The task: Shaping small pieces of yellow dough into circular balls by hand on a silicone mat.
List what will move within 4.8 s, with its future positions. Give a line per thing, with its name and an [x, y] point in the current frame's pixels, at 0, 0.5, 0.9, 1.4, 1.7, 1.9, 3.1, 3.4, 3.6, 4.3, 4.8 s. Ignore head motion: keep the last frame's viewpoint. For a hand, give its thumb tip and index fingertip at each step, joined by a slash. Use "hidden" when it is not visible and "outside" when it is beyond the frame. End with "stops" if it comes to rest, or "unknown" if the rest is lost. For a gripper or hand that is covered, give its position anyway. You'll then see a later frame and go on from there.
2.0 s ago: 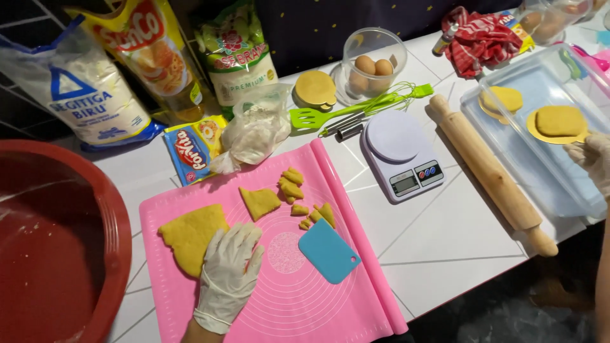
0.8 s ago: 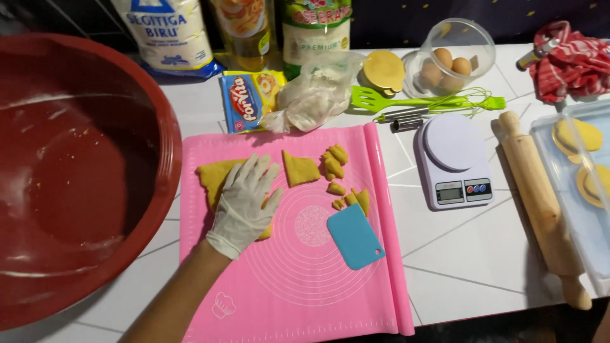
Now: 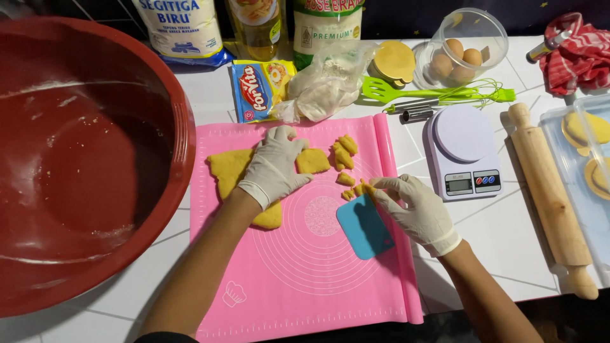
blue plastic dough scraper: [364, 227] [364, 227] [364, 227] [364, 227] [364, 227] [364, 227] [364, 227] [364, 227] [361, 224] [354, 232] [305, 206]
flat triangular yellow dough piece: [312, 160] [326, 188] [318, 186] [298, 172] [295, 173] [296, 173] [317, 153] stops
left hand: [311, 181]/[305, 148] [329, 194]/[328, 175] [319, 187]/[320, 176] [295, 172]/[298, 160] [287, 172]/[292, 162] [289, 176]/[293, 165] [254, 185]/[258, 166] [267, 230]/[263, 190] [269, 230]/[266, 185] [266, 235]/[267, 190] [225, 187]/[234, 166]
right hand: [375, 194]/[377, 188] [352, 192]/[352, 173] [337, 177]/[333, 172] [344, 155]/[344, 140] [338, 152]/[340, 135] [338, 154]/[339, 137] [329, 148]/[335, 144] [352, 209]/[368, 191] [352, 250]/[384, 220] [361, 234]/[371, 232] [314, 209]/[305, 197]

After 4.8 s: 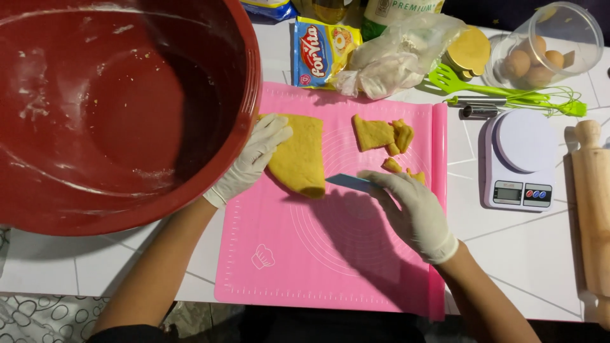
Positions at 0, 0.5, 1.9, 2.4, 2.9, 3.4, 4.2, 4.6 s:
blue plastic dough scraper: [356, 184] [292, 167] [277, 163] [288, 164] [376, 182] [378, 198] [388, 199] [388, 199]
palm-sized yellow dough piece: hidden hidden [303, 185] [303, 185] [303, 185] [314, 186] [362, 151] [359, 145]
left hand: [276, 150]/[289, 130] [258, 149]/[269, 127] [242, 161]/[247, 140] [265, 140]/[270, 107] [292, 168]/[297, 144] [317, 201]/[310, 172] [359, 164]/[357, 140] [357, 160]/[356, 134]
right hand: [368, 189]/[362, 175] [326, 166]/[305, 155] [315, 164]/[287, 152] [322, 164]/[297, 153] [383, 188]/[381, 165] [389, 196]/[386, 174] [365, 154]/[372, 135] [367, 148]/[377, 120]

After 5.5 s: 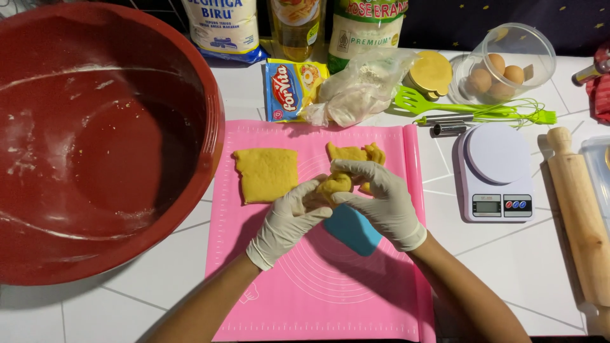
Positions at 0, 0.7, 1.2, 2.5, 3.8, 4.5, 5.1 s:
palm-sized yellow dough piece: [335, 187] [330, 198] [328, 195] [325, 187] [313, 192] [320, 191] [347, 202]
left hand: [329, 207]/[324, 174] [329, 212]/[331, 189] [332, 211]/[329, 194] [327, 199]/[326, 186] [315, 193]/[315, 170] [311, 192]/[327, 173] [361, 213]/[359, 188]
right hand: [323, 197]/[330, 163] [323, 192]/[326, 183] [321, 197]/[320, 182] [325, 192]/[323, 168] [462, 196]/[461, 187] [504, 222]/[510, 194] [375, 228]/[380, 203]

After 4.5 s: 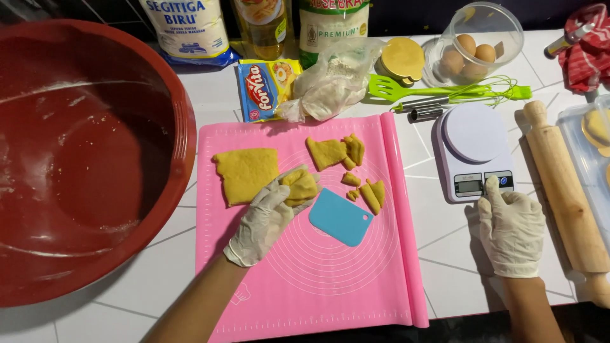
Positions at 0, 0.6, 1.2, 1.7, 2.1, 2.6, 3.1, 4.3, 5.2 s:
palm-sized yellow dough piece: [299, 187] [328, 195] [339, 197] [328, 191] [333, 188] [351, 183] [471, 126] [476, 123] [461, 131]
left hand: [289, 188]/[305, 168] [342, 205]/[338, 181] [343, 204]/[336, 182] [336, 194]/[327, 176] [338, 187]/[332, 173] [335, 183]/[334, 170] [316, 202]/[318, 186] [319, 204]/[321, 203] [310, 196]/[320, 184]
right hand: [486, 201]/[488, 173] [358, 219]/[360, 193] [342, 203]/[350, 186] [322, 206]/[331, 174] [327, 201]/[333, 166] [347, 192]/[361, 156] [481, 127]/[485, 111] [464, 133]/[478, 114] [456, 139]/[481, 116]

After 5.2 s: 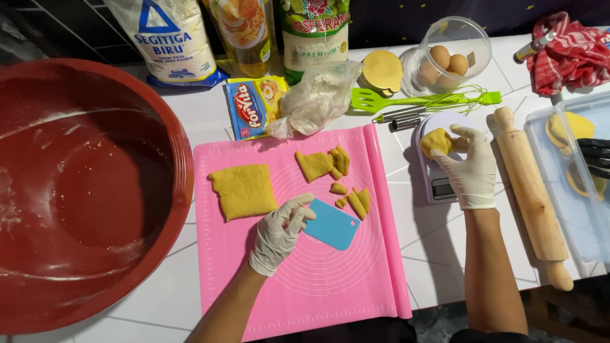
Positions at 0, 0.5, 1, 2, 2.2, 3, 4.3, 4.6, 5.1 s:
palm-sized yellow dough piece: [436, 143] [321, 219] [299, 204] [300, 201] [299, 201] [308, 206] [315, 211] [312, 212] [315, 203]
left hand: [301, 211]/[310, 199] [320, 228]/[318, 201] [298, 205]/[298, 190] [298, 200]/[300, 186] [298, 203]/[299, 188] [316, 218]/[314, 189] [332, 219]/[328, 192] [325, 222]/[322, 188] [318, 214]/[313, 182]
right hand: [431, 151]/[453, 130] [321, 219]/[324, 196] [353, 192]/[352, 186] [345, 190]/[346, 186] [347, 192]/[347, 184] [306, 215]/[310, 199] [318, 199]/[320, 203] [310, 203]/[311, 200] [312, 209]/[314, 192]

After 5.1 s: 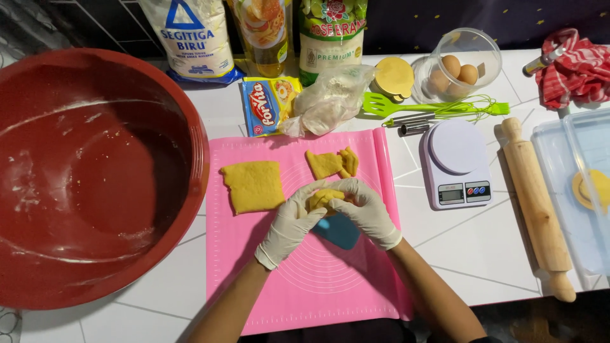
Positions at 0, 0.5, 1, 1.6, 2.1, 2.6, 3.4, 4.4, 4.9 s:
palm-sized yellow dough piece: [324, 200] [316, 196] [326, 200] [318, 198] [320, 196] [321, 197] [446, 149] [462, 148] [462, 148]
left hand: [327, 211]/[323, 180] [314, 193]/[313, 183] [320, 204]/[317, 189] [321, 202]/[314, 190] [319, 201]/[316, 191] [319, 199]/[317, 189] [305, 198]/[314, 188] [313, 204]/[320, 195] [317, 206]/[323, 198]
right hand: [321, 205]/[324, 190] [324, 212]/[329, 189] [320, 207]/[324, 192] [321, 207]/[323, 186] [325, 199]/[330, 183] [325, 201]/[328, 193] [457, 148]/[459, 147] [380, 189]/[383, 189] [425, 170]/[428, 167]

